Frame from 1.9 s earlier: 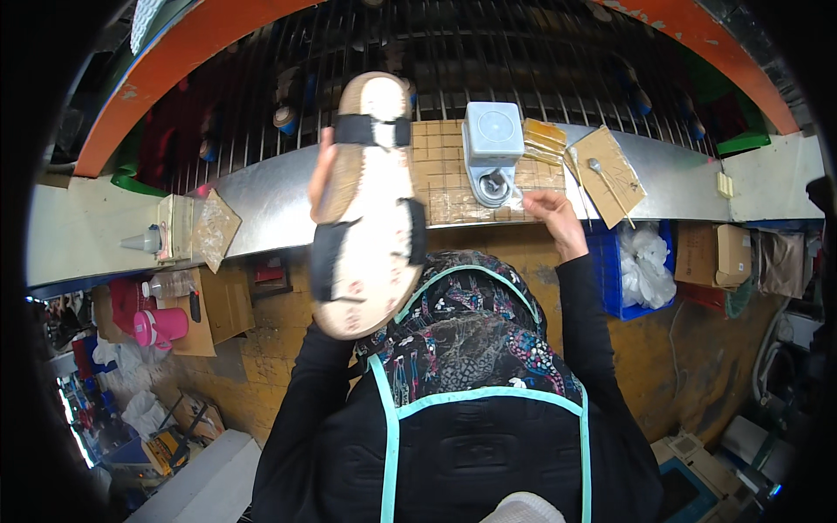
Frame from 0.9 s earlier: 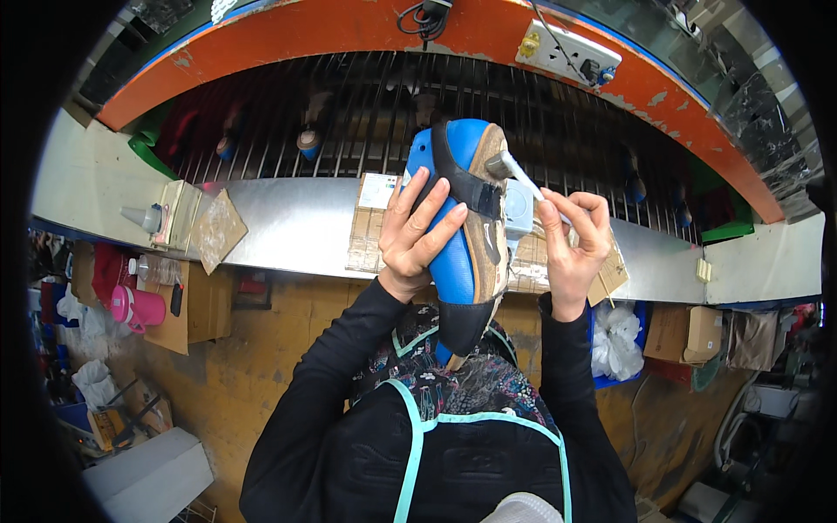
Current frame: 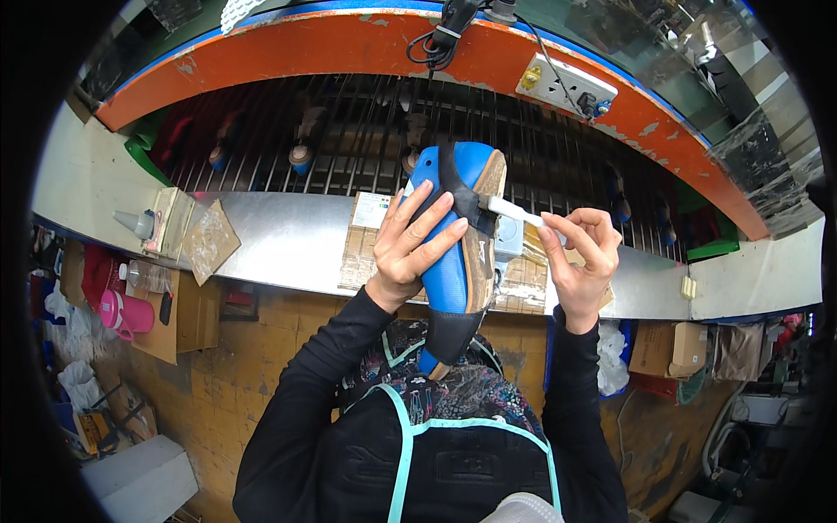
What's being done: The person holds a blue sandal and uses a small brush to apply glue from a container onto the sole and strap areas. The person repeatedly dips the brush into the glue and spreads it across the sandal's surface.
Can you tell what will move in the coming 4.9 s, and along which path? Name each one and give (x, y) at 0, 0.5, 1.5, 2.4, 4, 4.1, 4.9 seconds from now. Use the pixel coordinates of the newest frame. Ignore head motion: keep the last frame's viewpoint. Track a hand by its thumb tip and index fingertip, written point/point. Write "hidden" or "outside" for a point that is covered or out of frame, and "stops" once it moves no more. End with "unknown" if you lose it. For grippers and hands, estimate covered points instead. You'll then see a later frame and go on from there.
black-strapped sandal on blue last: (458, 251) (467, 246) (440, 244) (431, 236) (444, 239) (443, 238) (442, 216)
small white glue brush: (515, 213) (520, 243) (490, 252) (476, 255) (486, 279) (486, 274) (489, 291)
left hand: (459, 246)/(467, 224) (466, 236)/(473, 214) (440, 234)/(446, 224) (433, 226)/(432, 212) (451, 223)/(436, 191) (448, 224)/(435, 191) (450, 204)/(431, 164)
right hand: (537, 232)/(547, 217) (544, 252)/(550, 234) (510, 276)/(517, 262) (499, 271)/(503, 255) (498, 300)/(504, 286) (499, 295)/(505, 282) (502, 301)/(507, 288)

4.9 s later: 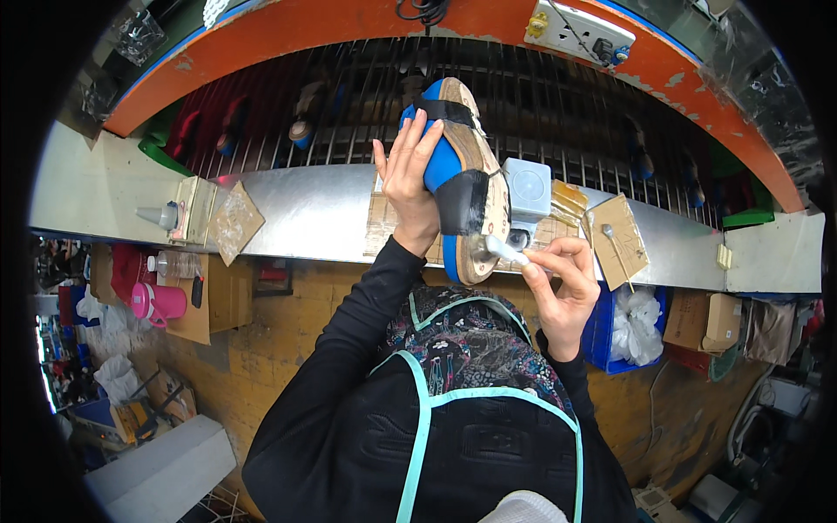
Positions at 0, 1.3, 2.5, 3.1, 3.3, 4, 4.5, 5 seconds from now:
black-strapped sandal on blue last: (458, 177) (494, 188) (501, 239) (345, 229) (336, 231) (470, 215) (467, 224) (471, 210)
small white glue brush: (510, 254) (531, 200) (547, 220) (532, 244) (529, 247) (534, 207) (514, 176) (518, 181)
left hand: (466, 163)/(442, 123) (478, 208)/(477, 167) (485, 307)/(512, 265) (300, 179)/(405, 163) (298, 184)/(393, 169) (435, 184)/(477, 195) (456, 210)/(472, 203) (451, 176)/(481, 186)
right hand: (524, 265)/(530, 250) (542, 214)/(550, 196) (551, 229)/(551, 215) (541, 253)/(543, 253) (539, 255)/(541, 256) (548, 229)/(556, 214) (529, 197)/(537, 183) (538, 198)/(546, 182)

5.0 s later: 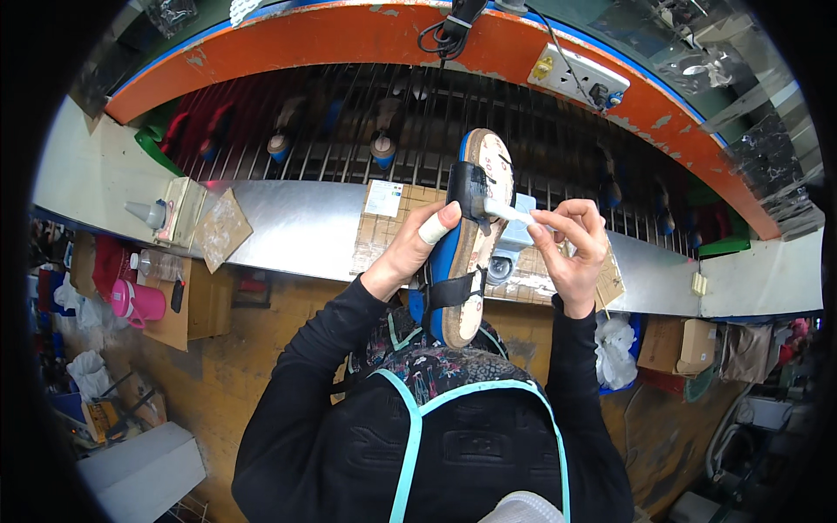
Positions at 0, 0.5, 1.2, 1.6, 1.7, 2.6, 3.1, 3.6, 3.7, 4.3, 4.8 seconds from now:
black-strapped sandal on blue last: (466, 238) (467, 238) (468, 242) (472, 235) (470, 233) (472, 208) (474, 211) (470, 215) (470, 218) (450, 216) (440, 218)
small white glue brush: (510, 213) (508, 235) (508, 235) (516, 220) (516, 219) (505, 255) (520, 227) (514, 245) (524, 234) (510, 268) (495, 270)
left hand: (452, 205)/(474, 215) (447, 193)/(478, 203) (460, 213)/(469, 209) (464, 206)/(472, 205) (464, 204)/(473, 203) (457, 166)/(475, 175) (459, 168)/(480, 169) (456, 176)/(473, 178) (457, 177)/(475, 183) (426, 177)/(454, 179) (424, 187)/(435, 181)
right hand: (528, 229)/(536, 215) (523, 254)/(527, 242) (524, 255)/(535, 240) (531, 243)/(544, 228) (531, 242)/(543, 228) (525, 272)/(534, 256) (541, 246)/(551, 232) (539, 256)/(547, 240) (541, 244)/(551, 229) (524, 281)/(528, 268) (514, 288)/(523, 273)

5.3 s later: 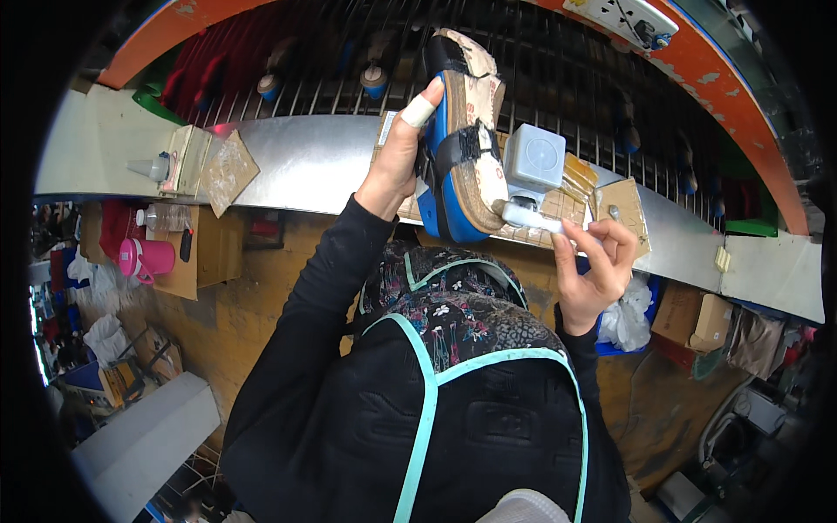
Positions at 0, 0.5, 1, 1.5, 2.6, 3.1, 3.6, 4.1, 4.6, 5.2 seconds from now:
black-strapped sandal on blue last: (462, 137) (488, 140) (499, 153) (498, 154) (496, 236) (504, 266) (495, 249) (487, 165) (459, 151) (376, 136)
small white glue brush: (534, 220) (522, 244) (537, 220) (543, 220) (513, 218) (506, 236) (542, 216) (535, 167) (526, 178) (513, 145)
left hand: (433, 82)/(470, 93) (466, 80)/(501, 93) (489, 95)/(516, 114) (495, 96)/(518, 107) (502, 203)/(533, 243) (510, 237)/(545, 282) (497, 194)/(539, 258) (461, 119)/(492, 131) (426, 103)/(466, 113) (349, 153)/(351, 121)
right hand: (545, 242)/(563, 226) (548, 250)/(565, 233) (565, 232)/(575, 217) (565, 237)/(576, 218) (531, 217)/(530, 195) (529, 229)/(525, 208) (571, 216)/(571, 196) (558, 196)/(568, 182) (540, 194)/(536, 189) (431, 176)/(483, 159)

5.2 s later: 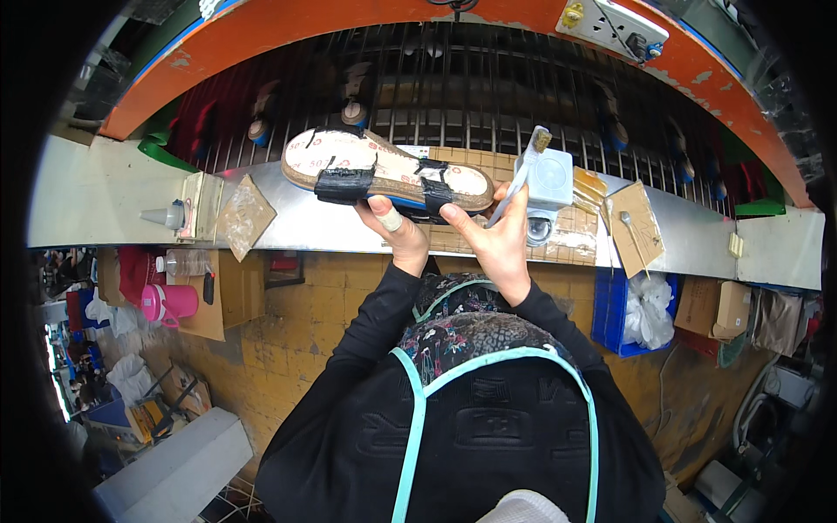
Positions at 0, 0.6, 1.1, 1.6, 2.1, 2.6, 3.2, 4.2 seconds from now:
black-strapped sandal on blue last: (388, 179) (404, 168) (446, 158) (459, 142) hidden hidden hidden hidden
small white glue brush: (521, 174) (521, 169) (612, 176) (632, 171) hidden hidden hidden (555, 247)
left hand: (366, 201)/(362, 164) (356, 167)/(380, 139) (419, 141)/(464, 158) (431, 126)/(452, 130) (442, 124)/(461, 131) (413, 143)/(439, 145) (397, 129)/(422, 123) (357, 287)/(366, 188)
right hand: (446, 213)/(494, 190) (465, 208)/(497, 191) (582, 170)/(591, 177) (613, 155)/(617, 168) (610, 131)/(615, 138) (609, 134)/(618, 141) (619, 135)/(631, 139) (564, 260)/(566, 259)

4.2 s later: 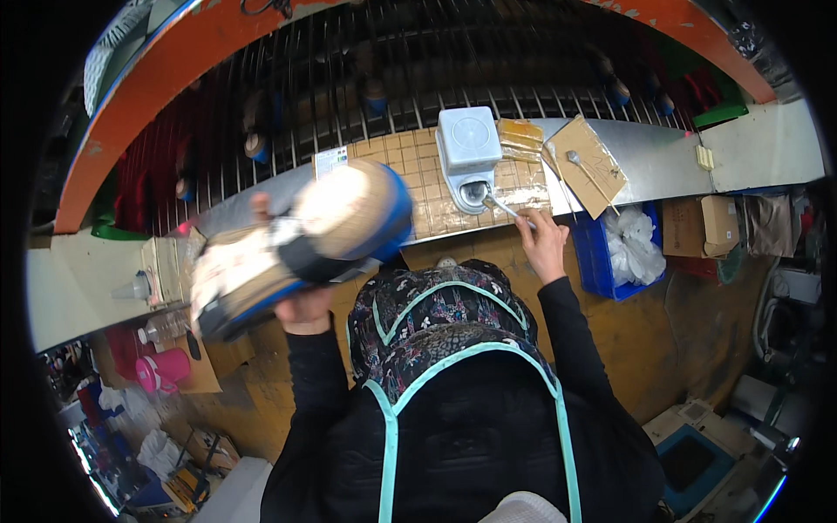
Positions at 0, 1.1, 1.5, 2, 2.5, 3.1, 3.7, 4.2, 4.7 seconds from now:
small white glue brush: (505, 208) (502, 217) (531, 147) (470, 156) (476, 113) (487, 129) (516, 122) (525, 128) (496, 194)
black-strapped sandal on blue last: (301, 248) (310, 240) (419, 204) (422, 200) (418, 198) (421, 192) (444, 186) (450, 180) (412, 169)
left hand: (281, 311)/(274, 208) (340, 219)/(272, 174) (410, 178)/(377, 151) (429, 185)/(406, 174) (420, 188)/(404, 180) (428, 179)/(413, 161) (449, 174)/(438, 149) (458, 166)/(445, 138) (422, 151)/(395, 135)
right hand: (519, 218)/(521, 217) (509, 219)/(505, 226) (560, 173)/(571, 158) (494, 179)/(501, 161) (508, 136)/(517, 114) (524, 144)/(528, 123) (552, 140)/(561, 117) (553, 148)/(560, 127) (514, 210)/(511, 194)

